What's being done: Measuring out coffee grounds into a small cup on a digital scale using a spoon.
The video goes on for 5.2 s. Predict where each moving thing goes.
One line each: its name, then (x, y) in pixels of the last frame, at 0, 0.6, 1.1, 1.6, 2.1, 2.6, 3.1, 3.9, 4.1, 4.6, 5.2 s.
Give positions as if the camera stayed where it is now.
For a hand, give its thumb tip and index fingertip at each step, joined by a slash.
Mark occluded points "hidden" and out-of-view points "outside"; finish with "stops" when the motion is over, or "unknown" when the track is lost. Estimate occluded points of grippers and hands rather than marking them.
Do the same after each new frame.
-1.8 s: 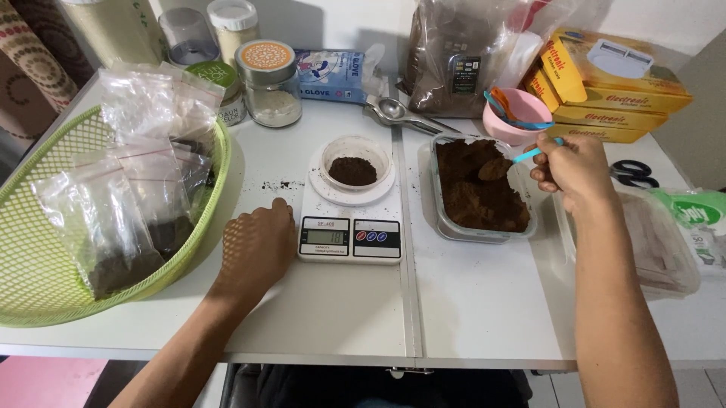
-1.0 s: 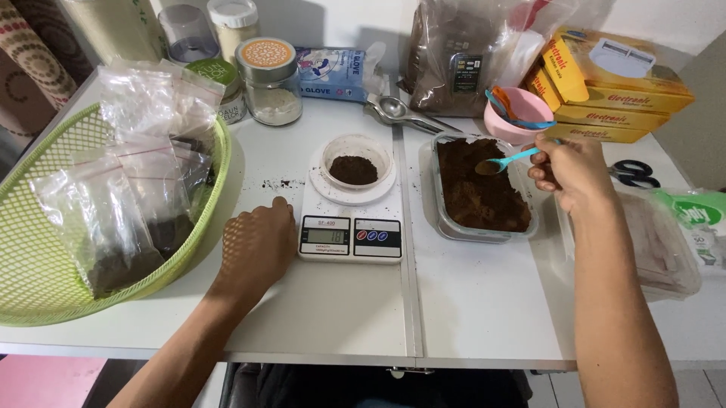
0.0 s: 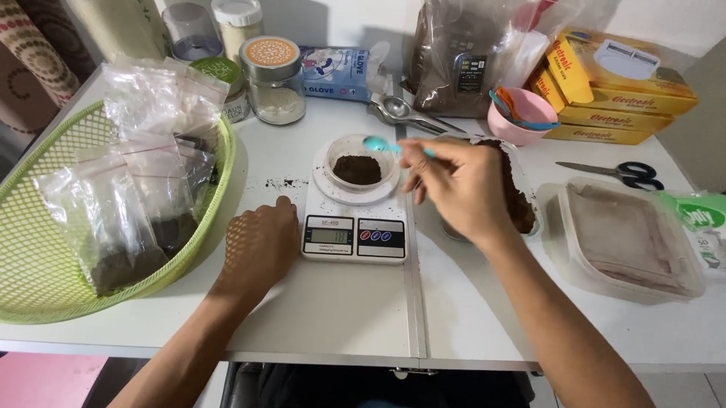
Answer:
teal plastic spoon: (397, 148) (523, 136) (564, 154) (546, 164) (462, 140) (396, 149) (408, 143) (407, 141) (408, 141) (450, 136) (527, 175)
left hand: (287, 217)/(280, 231) (276, 224)/(280, 232) (277, 223)/(278, 232) (274, 226)/(277, 232) (285, 220)/(281, 231) stops
right hand: (404, 150)/(401, 145) (557, 121)/(541, 130) (597, 125)/(589, 148) (573, 133)/(558, 157) (487, 110)/(468, 129) (400, 120)/(397, 147) (424, 115)/(414, 133) (425, 112)/(413, 128) (427, 112)/(416, 128) (467, 106)/(454, 123) (518, 156)/(518, 181)

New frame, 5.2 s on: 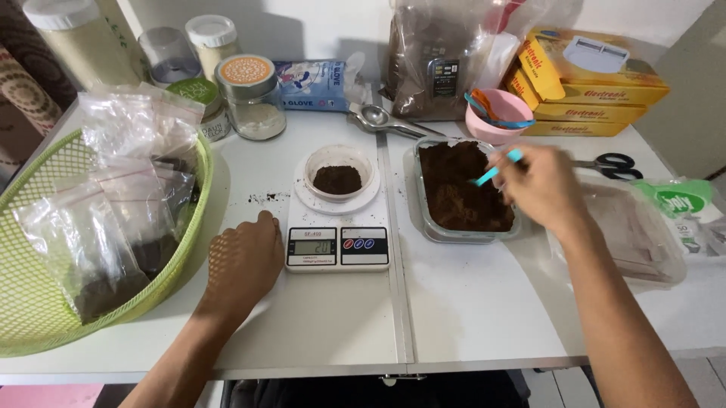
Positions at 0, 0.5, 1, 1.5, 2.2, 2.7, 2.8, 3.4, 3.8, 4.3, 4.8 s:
teal plastic spoon: (491, 173) (500, 160) (495, 151) (498, 157) (547, 151) stops
small clear zip bag: hidden hidden hidden hidden (596, 224) (605, 214) (602, 212) (622, 167) (524, 203) (473, 160) (495, 147)
left hand: (272, 228)/(266, 247) (269, 223)/(266, 248) (270, 224)/(267, 247) (271, 224)/(265, 247) (287, 222)/(271, 241) (356, 254)/(339, 277) (369, 261)/(354, 274) (481, 282)/(525, 236) (491, 233)/(527, 180) (466, 171)/(471, 123) (490, 171)/(486, 123)
right hand: (493, 154)/(496, 178) (489, 158)/(490, 171) (481, 142)/(486, 154) (498, 141)/(511, 152) (588, 242)/(634, 236) (632, 221)/(641, 213) (632, 224)/(648, 209) (651, 163)/(653, 159) (529, 174)/(520, 173) (554, 161)/(565, 122) (514, 200)/(537, 110)

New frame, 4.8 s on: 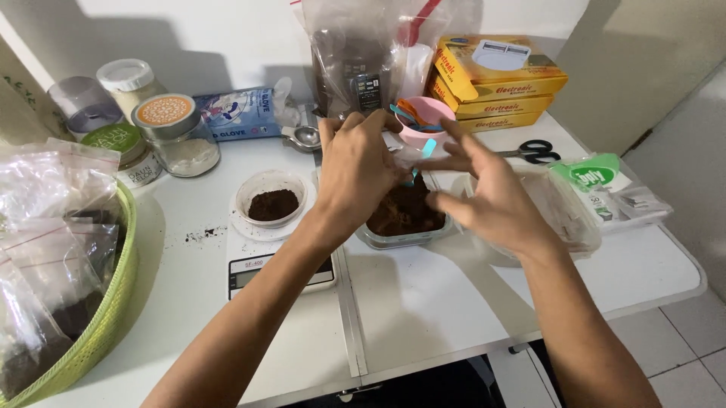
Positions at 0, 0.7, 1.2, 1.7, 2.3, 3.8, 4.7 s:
small clear zip bag: (406, 156) (406, 163) (397, 158) (389, 156) (396, 155) (373, 171) (266, 175)
left hand: (410, 178)/(396, 135) (405, 177)/(390, 143) (407, 171)/(392, 131) (370, 122)/(370, 98) (391, 130)/(371, 97) (404, 172)/(384, 131) (307, 206)/(289, 130)
right hand: (427, 204)/(434, 119) (423, 203)/(440, 129) (438, 194)/(443, 124) (425, 200)/(448, 106) (427, 195)/(442, 110) (399, 174)/(398, 153) (312, 201)/(278, 193)

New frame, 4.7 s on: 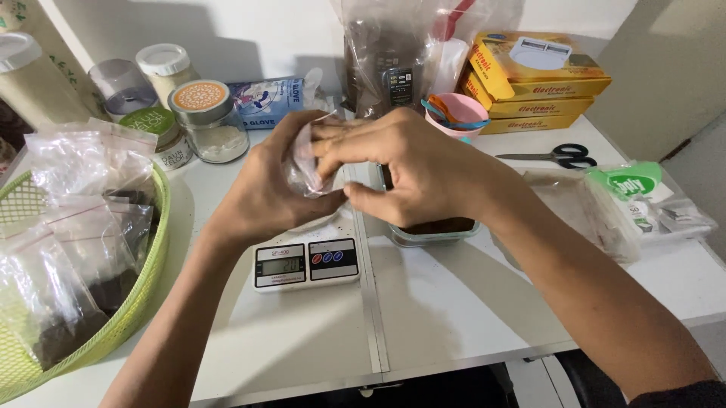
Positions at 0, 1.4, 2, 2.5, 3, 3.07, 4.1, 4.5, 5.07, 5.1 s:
teal plastic spoon: hidden (444, 137) (423, 160) (438, 176) (451, 141) (451, 129) (324, 172) (329, 167) (306, 168) (298, 173)
small clear zip bag: (309, 164) (220, 166) (225, 168) (226, 170) (240, 171) (242, 170) (260, 187) stops
left hand: (345, 198)/(332, 120) (252, 162)/(229, 136) (252, 163)/(232, 128) (249, 168)/(235, 131) (269, 184)/(251, 138) (271, 184)/(252, 139) (284, 205)/(271, 161) (287, 209)/(273, 162) (294, 209)/(274, 159) (294, 208)/(274, 158)
right hand: (354, 193)/(322, 183) (439, 121)/(458, 139) (413, 161)/(412, 162) (437, 162)/(444, 175) (444, 124)/(462, 144) (446, 107)/(456, 128) (324, 155)/(323, 173) (341, 151)/(335, 162) (308, 155)/(303, 162) (296, 163)/(292, 167)

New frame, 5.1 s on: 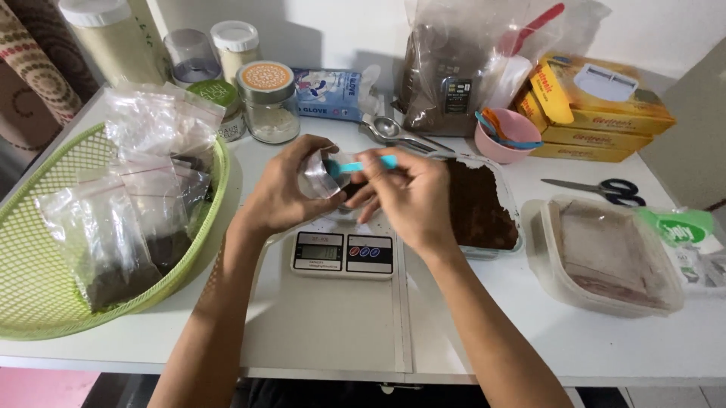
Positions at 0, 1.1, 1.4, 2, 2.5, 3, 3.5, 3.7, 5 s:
teal plastic spoon: (358, 167) (386, 167) (397, 154) (382, 160) (357, 193) (358, 193) (367, 176) (379, 178) (349, 175)
small clear zip bag: (319, 178) (316, 174) (319, 176) (318, 174) (314, 170) (314, 170) (309, 167) (307, 163) (324, 176)
left hand: (346, 200)/(334, 148) (340, 191)/(326, 151) (344, 195)/(330, 152) (340, 191)/(327, 150) (324, 185)/(321, 147) (326, 186)/(324, 149) (329, 182)/(322, 147) (325, 178)/(319, 145) (348, 196)/(341, 155)
right hand: (363, 157)/(355, 160) (400, 157)/(390, 163) (418, 144)/(405, 150) (397, 152)/(387, 156) (360, 189)/(358, 191) (361, 196)/(358, 195) (371, 179)/(367, 180) (378, 170)/(377, 173) (350, 173)/(341, 173)

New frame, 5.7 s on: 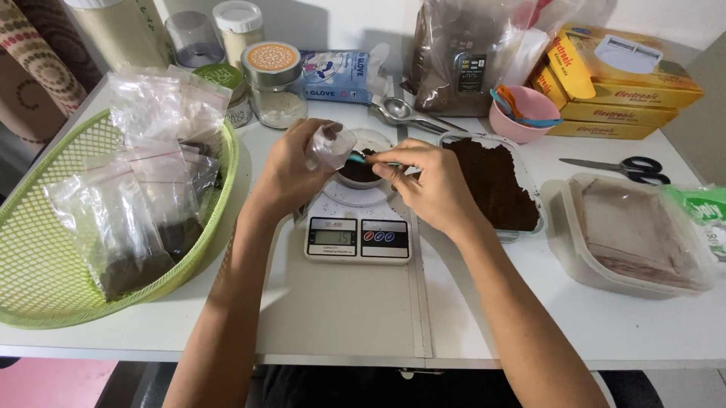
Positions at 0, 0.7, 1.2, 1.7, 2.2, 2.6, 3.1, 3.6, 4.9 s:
teal plastic spoon: (370, 160) (370, 169) (379, 147) (395, 162) (399, 151) (411, 139) (368, 142) (392, 136) (379, 150)
left hand: (338, 162)/(337, 128) (337, 159)/(344, 126) (338, 155)/(344, 129) (343, 157)/(334, 133) (347, 160)/(335, 140) (350, 169)/(336, 139) (356, 173)/(342, 143) (342, 161)/(332, 136) (341, 163)/(335, 125)
right hand: (374, 163)/(371, 159) (375, 171)/(372, 171) (385, 158)/(379, 153) (397, 143)/(400, 171) (412, 136)/(403, 146) (430, 124)/(418, 133) (384, 138)/(373, 136) (410, 131)/(402, 135) (385, 159)/(383, 160)

